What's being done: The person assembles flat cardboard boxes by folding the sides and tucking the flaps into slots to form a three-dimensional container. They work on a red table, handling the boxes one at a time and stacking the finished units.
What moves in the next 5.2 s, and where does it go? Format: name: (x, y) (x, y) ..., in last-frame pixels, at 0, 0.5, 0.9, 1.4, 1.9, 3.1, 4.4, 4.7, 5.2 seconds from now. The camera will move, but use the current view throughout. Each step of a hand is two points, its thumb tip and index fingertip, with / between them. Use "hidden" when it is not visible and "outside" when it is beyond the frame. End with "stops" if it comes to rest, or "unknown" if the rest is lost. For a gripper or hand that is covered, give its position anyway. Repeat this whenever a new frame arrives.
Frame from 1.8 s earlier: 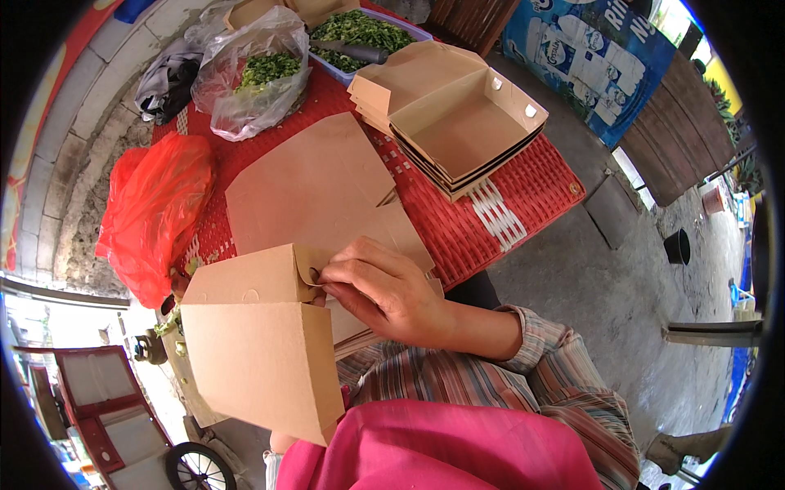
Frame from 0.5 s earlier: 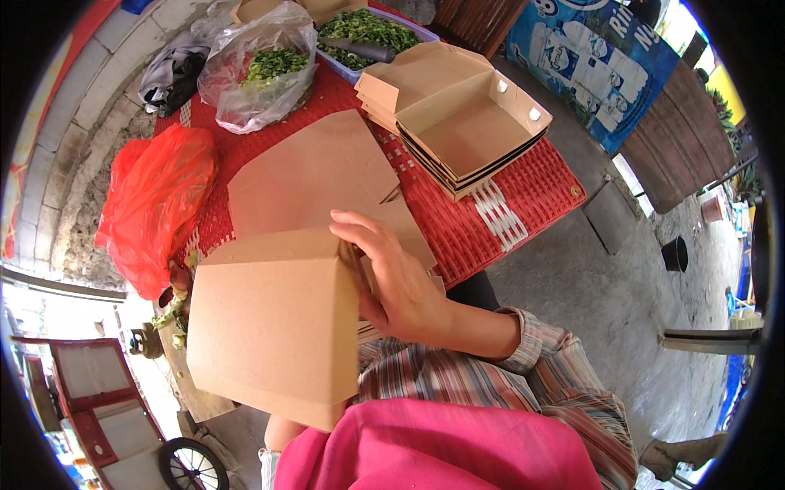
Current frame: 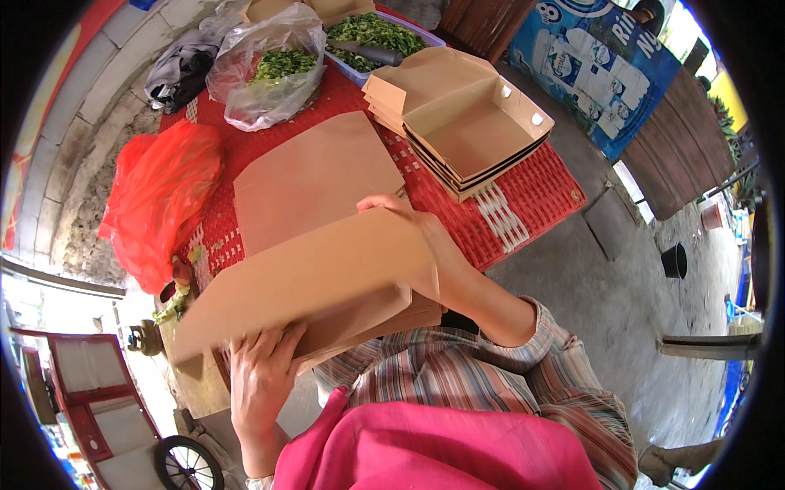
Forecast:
brown cardboard food box: (313, 294) (251, 264) (268, 261) (258, 271) (267, 268) (258, 275) (249, 278) (249, 285) (270, 268)
left hand: (296, 346)/(294, 331) (196, 341)/(198, 302) (267, 323)/(258, 283) (222, 292)/(226, 282) (287, 291)/(275, 287) (303, 290)/(295, 290) (308, 285)/(307, 269) (310, 283)/(311, 265) (350, 299)/(331, 256)
right hand: (371, 243)/(364, 199) (324, 352)/(287, 279) (322, 322)/(293, 252) (328, 303)/(291, 250) (329, 286)/(325, 255) (332, 289)/(329, 270) (329, 285)/(330, 261) (338, 284)/(338, 264) (374, 241)/(375, 190)

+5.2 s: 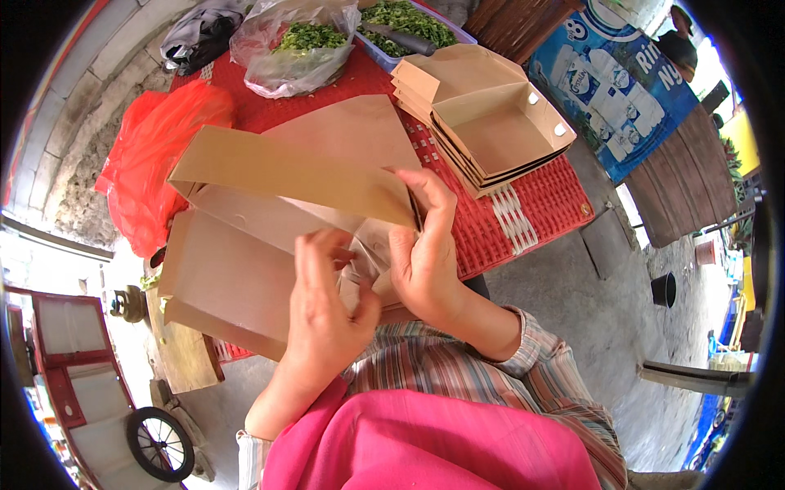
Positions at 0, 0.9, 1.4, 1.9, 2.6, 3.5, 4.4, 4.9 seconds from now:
brown cardboard food box: (280, 239) (276, 240) (274, 231) (274, 232) (274, 237) (273, 245) (292, 254) (317, 241)
left hand: (358, 282)/(346, 234) (329, 264)/(326, 254) (324, 264)/(320, 259) (329, 264)/(325, 260) (330, 263)/(325, 255) (333, 271)/(337, 253) (352, 282)/(367, 253) (375, 364)/(374, 305)
right hand: (392, 225)/(404, 172) (358, 261)/(359, 243) (364, 252)/(366, 245) (353, 264)/(356, 255) (354, 260)/(354, 251) (360, 271)/(358, 258) (371, 269)/(378, 219) (397, 204)/(442, 132)

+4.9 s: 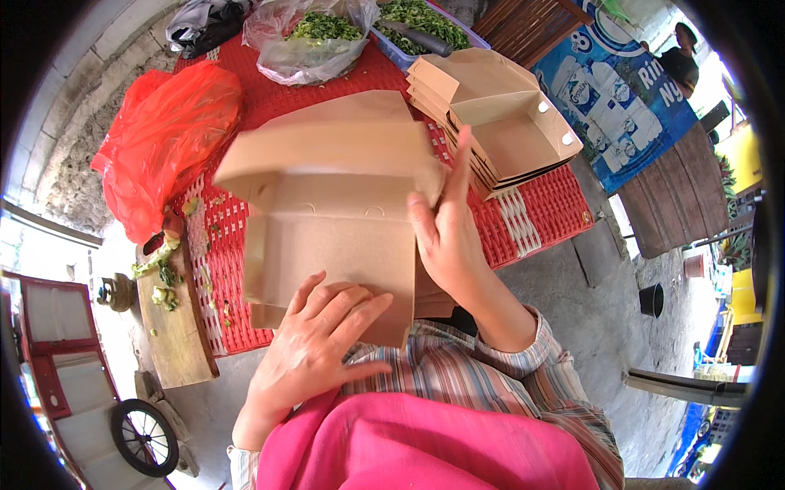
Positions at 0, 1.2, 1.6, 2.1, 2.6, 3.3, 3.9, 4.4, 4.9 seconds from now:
brown cardboard food box: (329, 233) (276, 216) (251, 269) (265, 252) (236, 164) (255, 195) (253, 194) (249, 169) (249, 201)
left hand: (381, 361)/(384, 301) (374, 278)/(365, 268) (347, 269)/(353, 256) (347, 265)/(342, 253) (325, 157)/(322, 153) (330, 176)/(322, 167) (326, 180)/(318, 160) (340, 190)/(336, 180) (325, 184)/(324, 179)
right hand: (411, 200)/(461, 133) (397, 234)/(400, 225) (379, 261)/(383, 247) (383, 250)/(384, 243) (345, 141)/(345, 137) (352, 166)/(347, 161) (354, 167)/(347, 160) (359, 168)/(354, 166) (355, 176)/(348, 166)

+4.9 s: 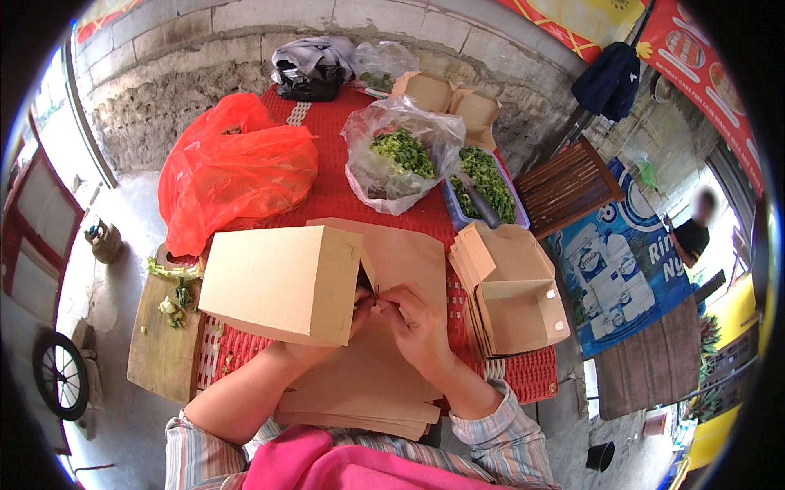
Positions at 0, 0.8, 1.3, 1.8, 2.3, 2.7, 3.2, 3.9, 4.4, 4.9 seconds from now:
brown cardboard food box: (290, 284) (295, 295) (334, 250) (354, 280) (319, 265) (341, 268) (334, 266) (335, 271) (331, 275) (320, 278)
left hand: (358, 302)/(360, 299) (356, 302)/(362, 283) (370, 312)/(375, 283) (365, 321)/(361, 307) (336, 273)/(347, 254) (361, 316)/(362, 298) (364, 313)/(358, 309) (373, 310)/(368, 302) (380, 315)/(377, 305) (381, 319)/(370, 310)
right hand: (384, 306)/(383, 297) (382, 305)/(386, 291) (418, 284)/(434, 264) (430, 271)/(440, 236) (340, 349)/(361, 282) (363, 330)/(383, 284) (381, 321)/(394, 306) (392, 315)/(399, 304) (393, 314)/(400, 308) (385, 315)/(396, 308)

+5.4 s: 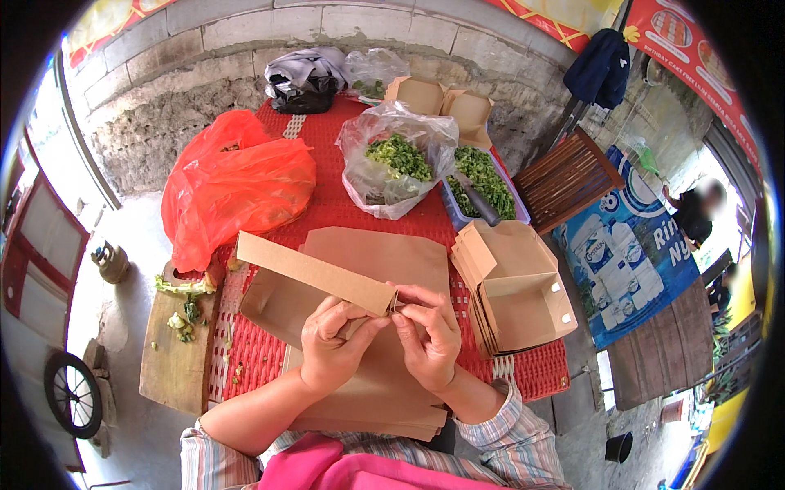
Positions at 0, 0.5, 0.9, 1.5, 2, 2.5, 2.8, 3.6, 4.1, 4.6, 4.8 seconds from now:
brown cardboard food box: (313, 294) (319, 297) (314, 289) (339, 304) (371, 317) (378, 331) (368, 341) (377, 344) (377, 348) (369, 350) (368, 350)
left hand: (381, 321)/(372, 316) (386, 322)/(385, 308) (375, 311)/(374, 299) (372, 315)/(384, 298) (325, 277)/(305, 231) (325, 281)/(319, 242) (294, 279)/(305, 257) (356, 292)/(343, 260) (413, 278)/(395, 280) (406, 275)/(390, 275) (405, 274)/(390, 273)
right hand: (392, 317)/(398, 308) (393, 319)/(400, 312) (396, 315)/(400, 304) (413, 296)/(424, 287) (447, 277)/(462, 276) (453, 281)/(457, 237) (442, 295)/(436, 256) (442, 287)/(434, 250) (434, 285)/(441, 240) (426, 283)/(431, 244) (412, 285)/(412, 262)

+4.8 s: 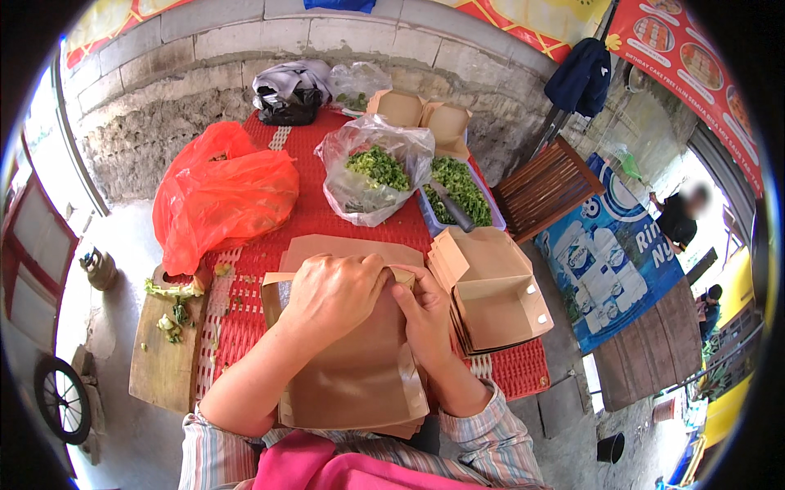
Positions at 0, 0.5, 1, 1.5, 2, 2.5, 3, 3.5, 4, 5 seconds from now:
brown cardboard food box: (347, 349) (351, 350) (350, 355) (350, 357) (347, 316) (337, 292) (343, 318) (346, 327) stops
left hand: (381, 276)/(367, 276) (389, 287)/(380, 278) (392, 283)/(372, 281) (391, 287)/(381, 279) (292, 234)/(295, 221) (280, 227)/(285, 215) (294, 244)/(303, 227) (295, 249)/(303, 231) (303, 240)/(320, 233) (310, 251)/(313, 257)
right hand: (388, 287)/(388, 266) (392, 287)/(395, 287) (395, 292)/(390, 294) (394, 292)/(390, 291) (405, 248)/(402, 257) (391, 220)/(398, 218) (334, 255)/(326, 238) (320, 243)/(319, 233) (312, 247)/(326, 233) (315, 249)/(325, 246)

